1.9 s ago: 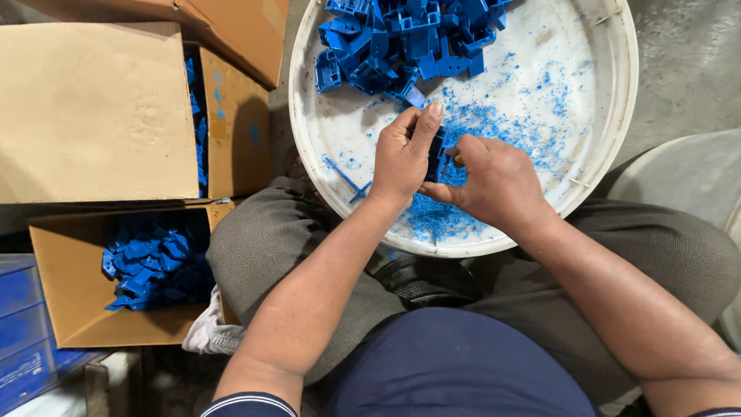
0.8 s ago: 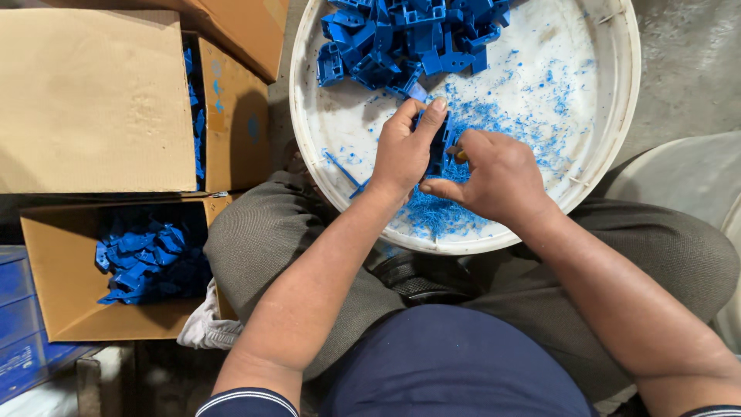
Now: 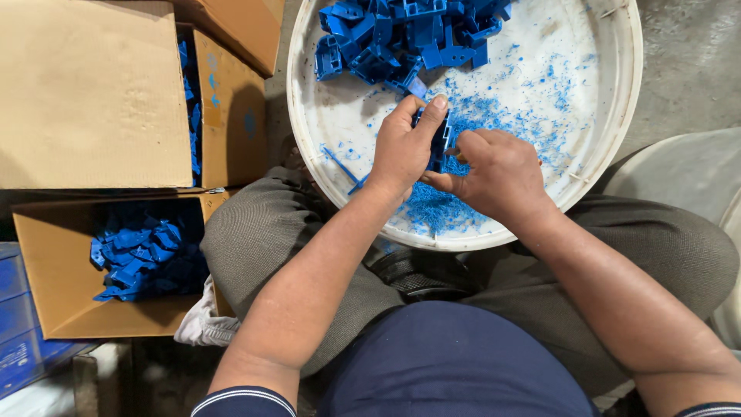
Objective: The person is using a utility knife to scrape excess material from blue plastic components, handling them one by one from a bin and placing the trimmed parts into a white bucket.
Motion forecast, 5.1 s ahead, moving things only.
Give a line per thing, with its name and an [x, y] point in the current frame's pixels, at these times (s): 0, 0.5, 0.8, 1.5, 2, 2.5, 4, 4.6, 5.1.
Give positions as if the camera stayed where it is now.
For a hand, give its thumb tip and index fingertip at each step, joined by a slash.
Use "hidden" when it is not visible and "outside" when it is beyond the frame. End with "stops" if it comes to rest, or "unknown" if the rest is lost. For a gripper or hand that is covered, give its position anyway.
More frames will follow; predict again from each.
yellow utility knife: [460, 155] [465, 159] [465, 162] [467, 153] [464, 157] [470, 150] [465, 148] [461, 168] [490, 132]
left hand: [441, 99]/[444, 118] [434, 98]/[439, 118] [421, 94]/[426, 116] [423, 103]/[417, 117] [419, 101]/[412, 116] [427, 98]/[425, 115] [430, 97]/[425, 120] [440, 96]/[430, 113] [438, 104]/[435, 120]
right hand: [423, 182]/[463, 159] [423, 183]/[467, 166] [424, 176]/[467, 166] [434, 156]/[464, 165] [432, 160]/[461, 165] [429, 174]/[463, 152] [430, 172]/[464, 150] [427, 178]/[470, 177] [474, 127]/[477, 131]

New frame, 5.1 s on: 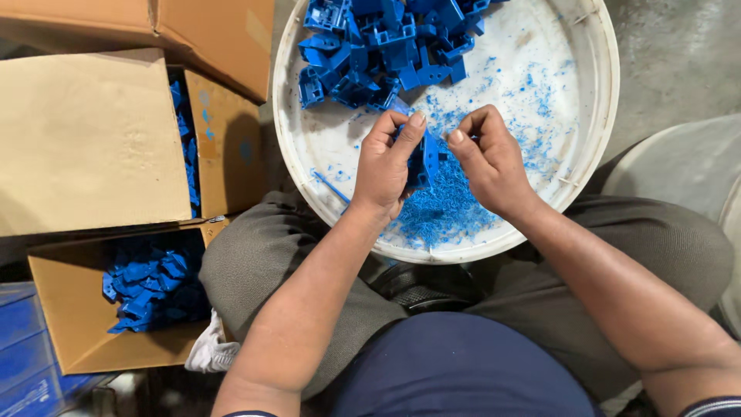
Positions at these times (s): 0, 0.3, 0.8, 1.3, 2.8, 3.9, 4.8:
blue plastic component: [424, 159] [423, 159] [421, 151] [414, 148] [461, 138] [382, 171] [378, 187]
yellow utility knife: [472, 139] [465, 142] [456, 158] [444, 156] [473, 139] [421, 204] [416, 221]
left hand: [417, 116]/[417, 131] [419, 118]/[419, 132] [412, 116]/[412, 126] [398, 107]/[403, 131] [418, 177]/[392, 152] [372, 151]/[364, 156] [370, 165]/[360, 170]
right hand: [456, 135]/[460, 138] [444, 141]/[454, 143] [428, 181]/[449, 148] [413, 183]/[441, 157] [461, 143]/[453, 142] [432, 222]/[427, 210] [427, 240]/[420, 226]

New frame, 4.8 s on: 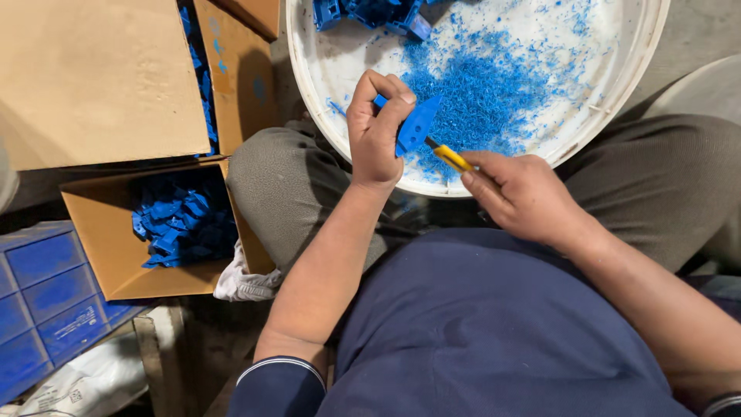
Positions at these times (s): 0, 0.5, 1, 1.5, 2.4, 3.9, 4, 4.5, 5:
blue plastic component: [415, 123] [425, 130] [424, 130] [423, 119] [418, 123] [424, 116] [420, 115] [437, 117] [467, 117]
yellow utility knife: [453, 159] [443, 171] [441, 167] [448, 167] [454, 154] [461, 147] [473, 142] [502, 97] [494, 94]
left hand: [408, 99]/[397, 104] [420, 105]/[407, 110] [418, 104]/[407, 110] [415, 95]/[406, 97] [413, 100]/[404, 110] [412, 91]/[404, 111] [407, 89]/[400, 110] [442, 97]/[422, 111] [467, 112]/[462, 85]
right hand: [463, 178]/[456, 165] [455, 187]/[455, 180] [454, 185]/[453, 174] [457, 187]/[454, 168] [464, 174]/[460, 150] [469, 166]/[470, 144] [477, 164]/[482, 144] [482, 131]/[489, 100] [482, 117]/[485, 121]

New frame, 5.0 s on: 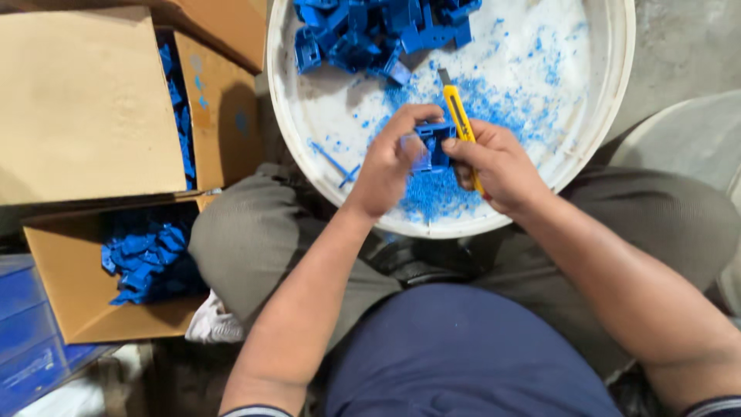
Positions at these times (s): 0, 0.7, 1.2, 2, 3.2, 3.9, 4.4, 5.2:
blue plastic component: [433, 147] [398, 147] [400, 147] [399, 147] [400, 134] [402, 141] stops
yellow utility knife: [461, 124] [427, 161] [426, 159] [421, 160] [433, 139] [437, 149] [434, 150] [438, 145]
left hand: [430, 147]/[428, 117] [416, 184]/[413, 131] [411, 184]/[417, 134] [431, 172]/[415, 132] [449, 151]/[413, 119] [441, 173]/[419, 123] [441, 169]/[419, 125] [423, 153]/[411, 114]
right hand: [450, 145]/[452, 149] [437, 170]/[432, 153] [435, 169]/[436, 148] [439, 164]/[432, 146] [446, 151]/[441, 140] [445, 157]/[445, 143] [445, 159]/[444, 145] [445, 148]/[448, 147]

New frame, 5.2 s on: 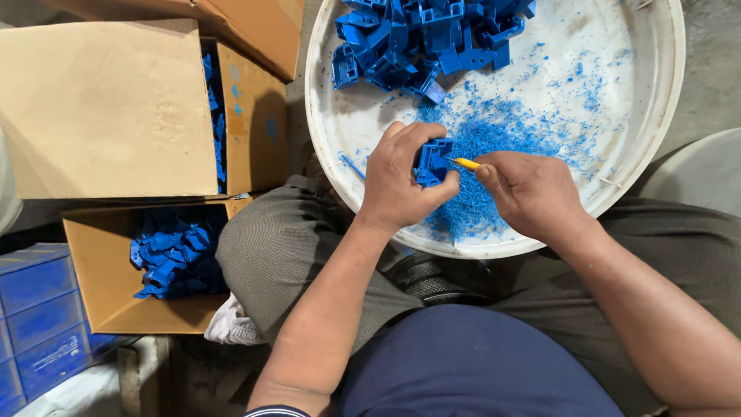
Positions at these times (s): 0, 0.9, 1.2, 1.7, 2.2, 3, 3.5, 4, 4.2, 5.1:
yellow utility knife: [468, 164] [464, 163] [465, 161] [461, 158] [459, 162] [468, 155] [462, 159] [464, 165] [463, 166] [456, 177]
left hand: [453, 174]/[443, 135] [465, 182]/[446, 144] [473, 181]/[446, 139] [480, 175]/[441, 140] [483, 185]/[447, 139] [479, 173]/[447, 144] [480, 179]/[447, 142] [470, 183]/[443, 139] [470, 185]/[444, 141] [455, 193]/[452, 154]
right hand: [475, 169]/[477, 167] [472, 173]/[466, 154] [477, 172]/[467, 152] [474, 170]/[462, 148] [475, 170]/[471, 168] [472, 171]/[470, 166] [471, 174]/[465, 154] [470, 172]/[467, 156] [471, 175]/[467, 156] [463, 183]/[466, 185]

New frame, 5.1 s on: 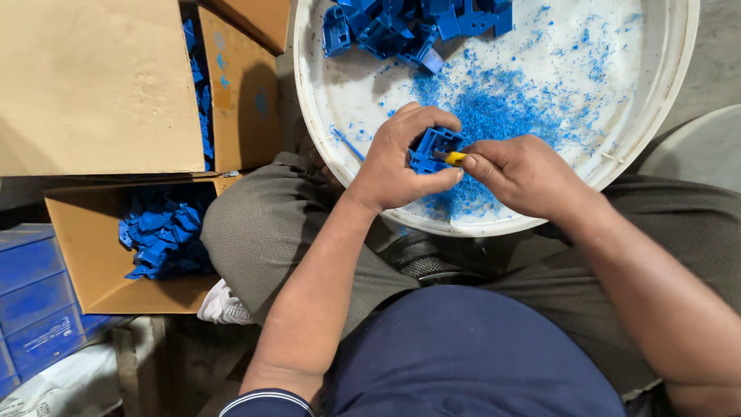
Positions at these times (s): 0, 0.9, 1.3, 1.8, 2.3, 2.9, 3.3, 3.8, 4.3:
left hand: [456, 174]/[454, 132] [462, 178]/[454, 128] [466, 168]/[447, 118] [465, 179]/[456, 127] [462, 180]/[453, 126] [463, 183]/[452, 130] [469, 175]/[451, 125] stops
right hand: [464, 164]/[467, 166] [467, 163]/[464, 145] [468, 154]/[462, 142] [465, 159]/[468, 158] [466, 162]/[467, 153] [462, 164]/[466, 154] [467, 155]/[468, 154] [466, 159]/[473, 159] [467, 154]/[475, 158]

